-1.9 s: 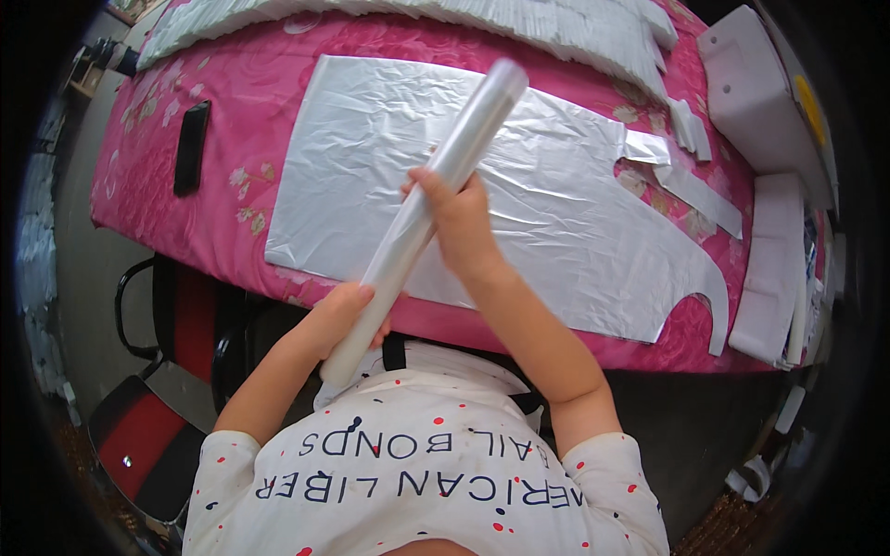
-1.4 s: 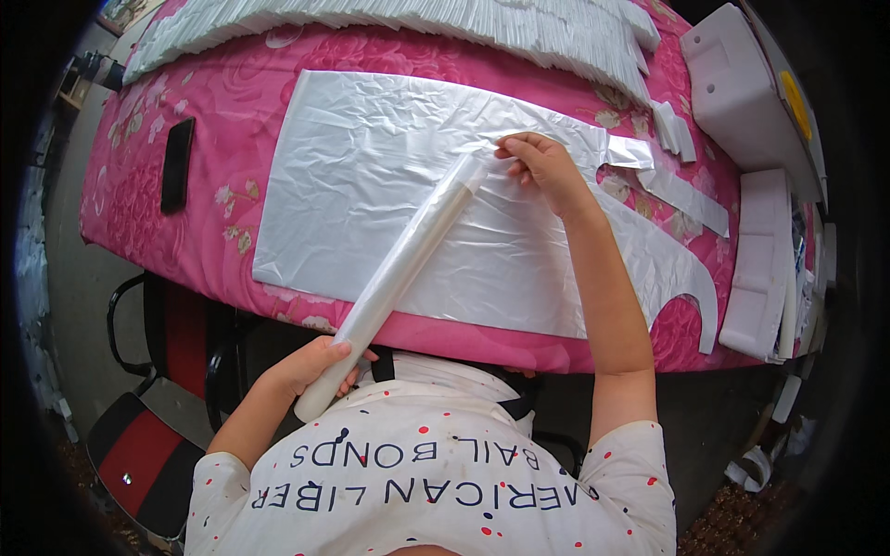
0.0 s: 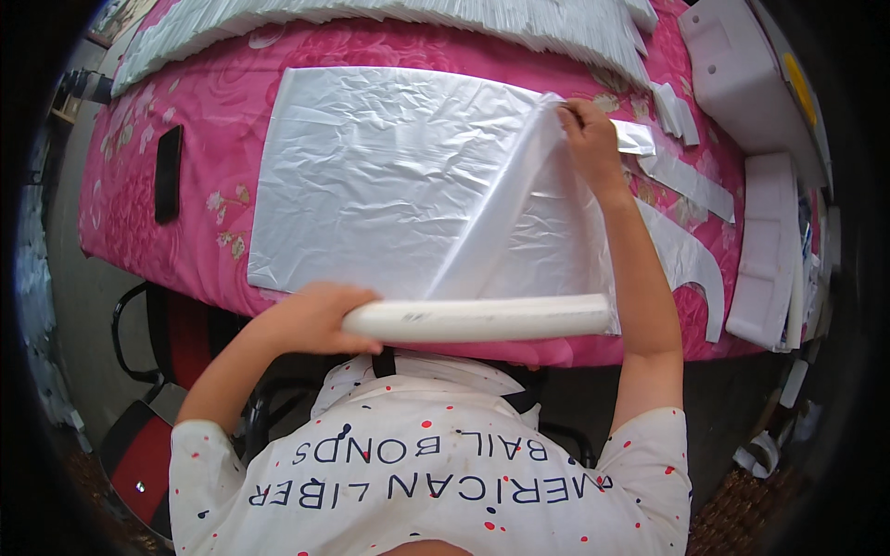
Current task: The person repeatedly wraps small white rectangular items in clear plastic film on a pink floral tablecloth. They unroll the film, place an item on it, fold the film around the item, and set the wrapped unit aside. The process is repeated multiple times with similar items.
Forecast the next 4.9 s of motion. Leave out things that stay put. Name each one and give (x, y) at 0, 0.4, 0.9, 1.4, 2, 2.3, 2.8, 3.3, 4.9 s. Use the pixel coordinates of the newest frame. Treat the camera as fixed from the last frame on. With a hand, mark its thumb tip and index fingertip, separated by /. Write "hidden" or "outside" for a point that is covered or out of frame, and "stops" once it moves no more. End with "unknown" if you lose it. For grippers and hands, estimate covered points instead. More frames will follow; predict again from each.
white plastic tube: (477, 320) (466, 242) (467, 244) (581, 195) (515, 131) stops
thin white plastic apron: (498, 208) (488, 208) (481, 202) (477, 216) (470, 222) (470, 227) (469, 246) (478, 207) (466, 253)
left hand: (375, 354)/(377, 311) (443, 339)/(473, 295) (450, 365)/(481, 310) (443, 364)/(480, 312) (445, 361)/(471, 324) (427, 346)/(444, 324) (431, 364)/(453, 291) (448, 291)/(447, 208) (435, 290)/(461, 264)
right hand: (564, 109)/(564, 105) (532, 109)/(532, 106) (488, 247)/(483, 205) (590, 234)/(596, 194) (526, 153)/(514, 118) (515, 205)/(494, 172) (485, 279)/(466, 255) (492, 237)/(493, 240) (489, 279)/(480, 266)

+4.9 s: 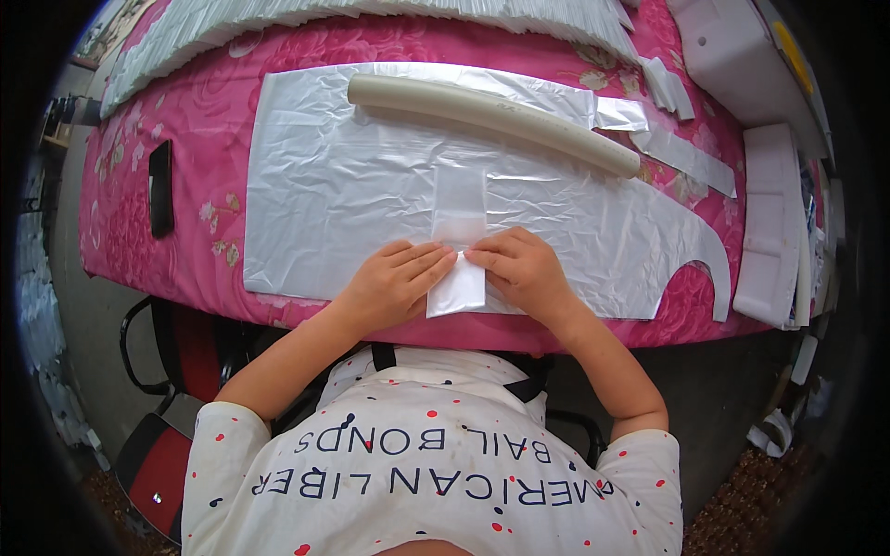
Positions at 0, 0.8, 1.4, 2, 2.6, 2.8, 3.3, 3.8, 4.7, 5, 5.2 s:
white plastic tube: (499, 115) (499, 115) (499, 115) (499, 115) (499, 115) (499, 115) (485, 180) (536, 218) (554, 229) (567, 233) (566, 236)
thin white plastic apron: (458, 243) (472, 206) (471, 208) (398, 337) (675, 98) (681, 100) (692, 110) stops
thin white plastic apron: (417, 188) (417, 188) (417, 188) (417, 188) (417, 188) (417, 188) (417, 188) (417, 188) (550, 208) (566, 213) (501, 189)
left hand: (430, 282)/(454, 254) (459, 231)/(463, 173) (488, 265)/(465, 174) (390, 354)/(407, 309) (386, 299)/(384, 244) (390, 297)/(389, 241) (463, 262)/(460, 194) (539, 291)/(551, 220) (553, 301)/(566, 237) (564, 297)/(579, 243) (567, 277)/(567, 254)
right hand: (484, 268)/(474, 255) (479, 211)/(489, 232) (502, 252)/(514, 250) (434, 336)/(411, 309) (691, 117)/(685, 100) (677, 121)/(679, 97) (541, 253)/(544, 211) (684, 255)/(695, 235) (717, 276)/(721, 273) (684, 278)/(689, 272) (571, 309)/(574, 290)

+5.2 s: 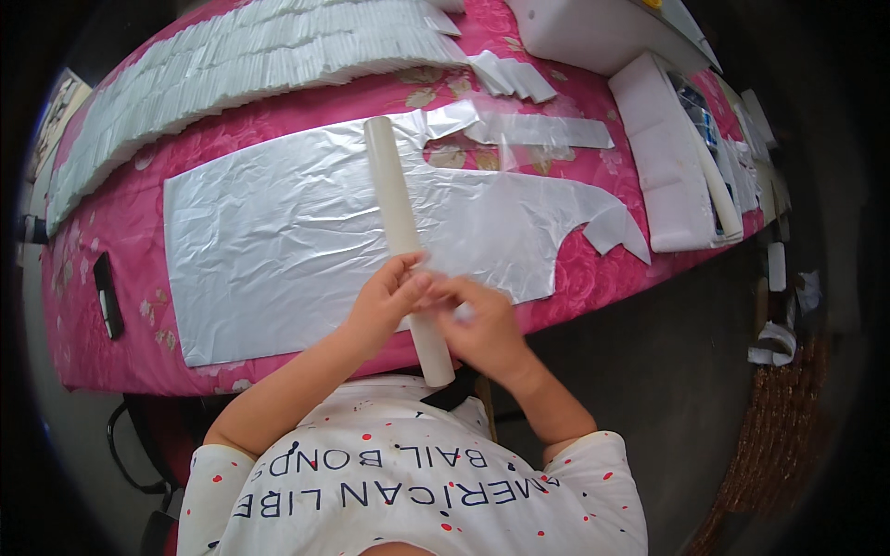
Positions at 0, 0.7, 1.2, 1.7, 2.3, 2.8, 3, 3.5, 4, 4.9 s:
white plastic tube: (405, 247) (411, 247) (419, 249) (417, 244) (417, 244) (417, 244) (417, 244) (420, 239) (362, 254) (206, 282)
thin white plastic apron: (424, 229) (424, 229) (424, 229) (378, 218) (365, 219) (351, 224) (344, 223) (371, 252) (313, 243) (208, 241)
left hand: (425, 283)/(429, 263) (239, 270)/(236, 238) (408, 279)/(399, 231) (406, 280)/(397, 231) (408, 283)/(399, 233) (411, 281)/(402, 230) (401, 273)/(394, 222) (389, 188)/(389, 149) (257, 243)/(262, 206) (247, 385)/(192, 364)
right hand: (439, 310)/(434, 293) (421, 365)/(450, 355) (433, 355)/(457, 351) (426, 122)/(416, 130) (468, 66)/(455, 44) (189, 327)/(187, 271) (230, 341)/(210, 290) (428, 296)/(420, 252) (321, 334)/(301, 292) (183, 313)/(167, 283)

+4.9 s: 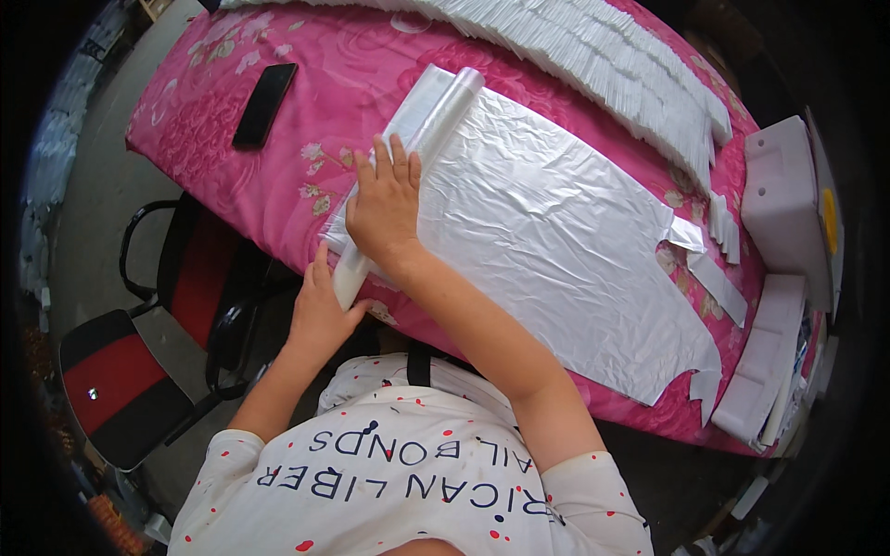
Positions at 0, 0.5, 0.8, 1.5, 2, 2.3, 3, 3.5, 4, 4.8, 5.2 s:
white plastic tube: (403, 183) (441, 202) (497, 193) (499, 250) (458, 296) (452, 300) (445, 320) (492, 353) (546, 283) (646, 273) (557, 321)
thin white plastic apron: (421, 147) (452, 172) (515, 164) (516, 224) (477, 275) (471, 279) (519, 278) (564, 279) (556, 260) (544, 261) (542, 265)
left hand: (364, 302)/(322, 241) (355, 338)/(425, 312) (437, 296)/(433, 272) (448, 321)/(467, 311) (405, 333)/(410, 356) (404, 354)/(416, 352) (396, 367)/(400, 362) (403, 357)/(411, 326) (495, 360)/(531, 332) (479, 394)/(525, 354) (490, 392)/(527, 356)
right hand: (358, 191)/(364, 151) (439, 153)/(442, 128) (486, 163)/(510, 154) (515, 199)/(522, 191) (608, 218)/(614, 209) (599, 222)/(592, 212) (626, 226)/(621, 228) (664, 227)/(660, 228) (619, 195)/(615, 198) (642, 303)/(662, 272) (583, 341)/(589, 306)

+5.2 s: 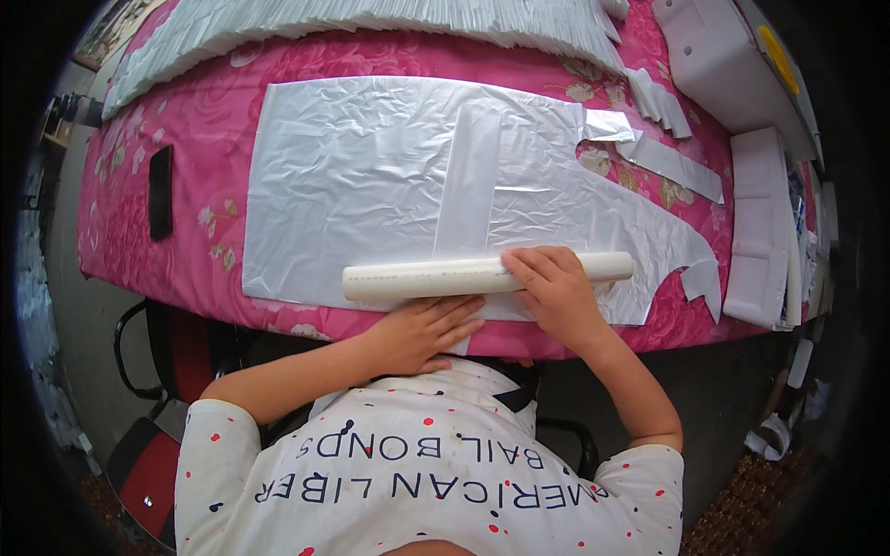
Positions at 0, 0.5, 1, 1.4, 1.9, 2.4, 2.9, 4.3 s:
white plastic tube: (488, 275) (471, 116) (467, 134) stops
thin white plastic apron: (464, 220) (464, 227) (464, 252) (462, 257) (470, 204) (473, 199) (462, 256) (395, 326)
left hand: (454, 368)/(478, 319) (444, 352)/(474, 324) (422, 350)/(450, 332) (433, 295)/(454, 252) (455, 275)/(464, 221) (444, 244)/(466, 211) (429, 297)/(455, 268) (377, 346)/(400, 302)
right hand: (527, 285)/(514, 247) (496, 132)/(482, 98) (485, 299)/(456, 268) (482, 281)/(473, 260) (481, 232)/(485, 239) (493, 236)/(477, 205) (484, 280)/(473, 266) (480, 342)/(483, 327)

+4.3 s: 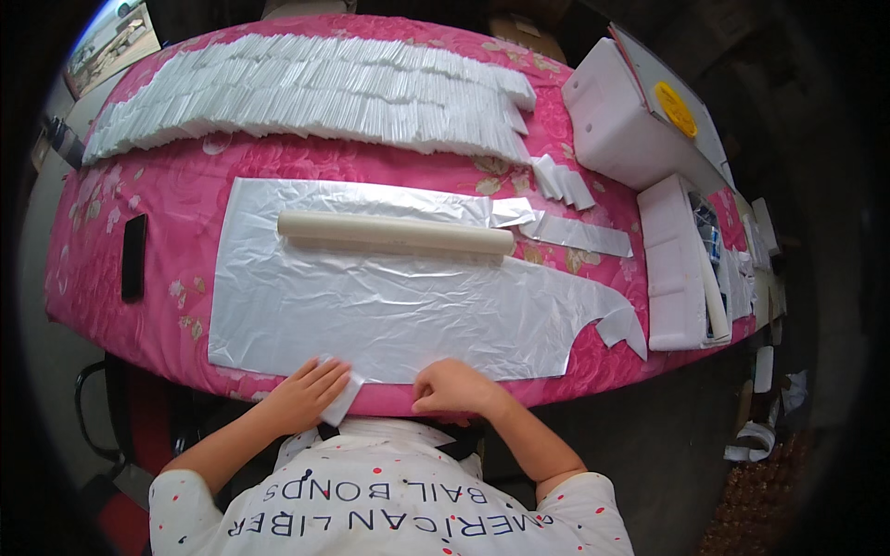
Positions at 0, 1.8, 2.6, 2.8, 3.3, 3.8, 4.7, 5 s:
white plastic tube: (396, 232) (374, 297) (426, 316) (422, 316) (422, 316) (441, 320) (457, 326) (463, 328)
thin white plastic apron: (341, 398) (585, 190) stops
left hand: (326, 417)/(343, 377) (402, 352)/(397, 297) (449, 376)/(455, 316) (378, 322)/(363, 264) (354, 317)/(336, 263) (453, 377)/(462, 321) (356, 318)/(371, 282) (439, 336)/(445, 295)
right hand: (416, 406)/(418, 394) (436, 384)/(434, 348) (527, 321)/(538, 293) (529, 319)/(547, 287) (616, 319)/(624, 304) (600, 320)/(603, 319) (452, 422)/(470, 416) (454, 426)/(472, 422)

